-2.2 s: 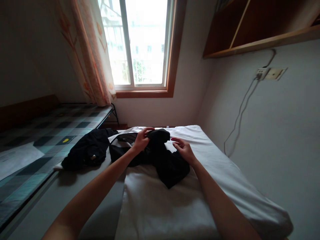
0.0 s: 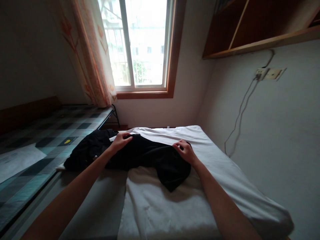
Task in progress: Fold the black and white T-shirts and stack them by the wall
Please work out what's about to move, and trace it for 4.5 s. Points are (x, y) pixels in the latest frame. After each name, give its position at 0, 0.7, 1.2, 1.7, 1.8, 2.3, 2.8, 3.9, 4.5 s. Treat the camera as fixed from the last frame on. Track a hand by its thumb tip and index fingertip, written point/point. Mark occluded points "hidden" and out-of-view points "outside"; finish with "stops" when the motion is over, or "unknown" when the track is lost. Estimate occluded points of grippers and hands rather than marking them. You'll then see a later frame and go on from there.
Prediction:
left hand: (133, 137)/(132, 137) (129, 141)/(131, 140) (131, 145)/(132, 144) (131, 147)/(133, 147) (131, 149)/(133, 148) (131, 151)/(133, 150) (131, 151)/(133, 150) (132, 155)/(129, 144) (127, 152)/(128, 148)
right hand: (173, 145)/(173, 147) (172, 150)/(173, 150) (180, 142)/(180, 144) (180, 144)/(181, 145) (178, 146)/(180, 147) (175, 148)/(176, 149) (176, 150)/(176, 149) (184, 141)/(181, 138) (177, 144)/(180, 135)

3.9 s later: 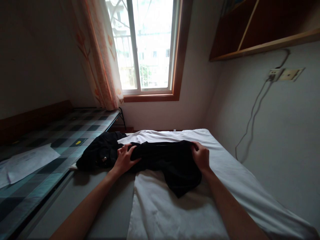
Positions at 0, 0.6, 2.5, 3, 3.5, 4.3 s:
black T-shirt: (165, 159) (165, 158) (178, 170) (180, 173) (179, 173) (183, 177)
left hand: (139, 158)/(137, 147) (134, 155)/(136, 150) (142, 144)/(143, 141) (137, 144)/(136, 143) (133, 139)/(133, 138) (145, 148)/(142, 147)
right hand: (192, 145)/(189, 142) (185, 148)/(188, 139) (194, 133)/(197, 131) (190, 142)/(192, 135) (196, 132)/(196, 131) (206, 150)/(204, 146)

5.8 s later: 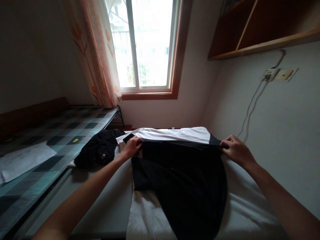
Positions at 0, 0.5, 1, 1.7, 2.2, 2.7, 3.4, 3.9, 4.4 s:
black T-shirt: (181, 175) (184, 174) (181, 167) (179, 168) (178, 169) (175, 163) (178, 162) stops
left hand: (142, 143)/(143, 143) (145, 142)/(143, 144) (143, 131)/(141, 125) (142, 135)/(142, 135) (149, 131)/(149, 131) (143, 125)/(142, 126) (136, 134)/(132, 133) (136, 134)/(134, 126) (135, 136)/(133, 133)
right hand: (220, 147)/(220, 147) (237, 135)/(236, 140) unknown

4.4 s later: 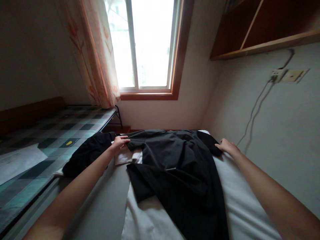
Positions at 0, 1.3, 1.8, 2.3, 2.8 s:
black T-shirt: (177, 169) (177, 173) (176, 174) (175, 161) (175, 157)
left hand: (132, 140)/(130, 137) (135, 173)/(138, 164) (133, 161)/(132, 159) (139, 149)/(140, 153) (144, 153)/(144, 154)
right hand: (214, 144)/(218, 142) (185, 216)/(194, 209) outside/(205, 235) (202, 163)/(201, 163) (204, 152)/(202, 157)

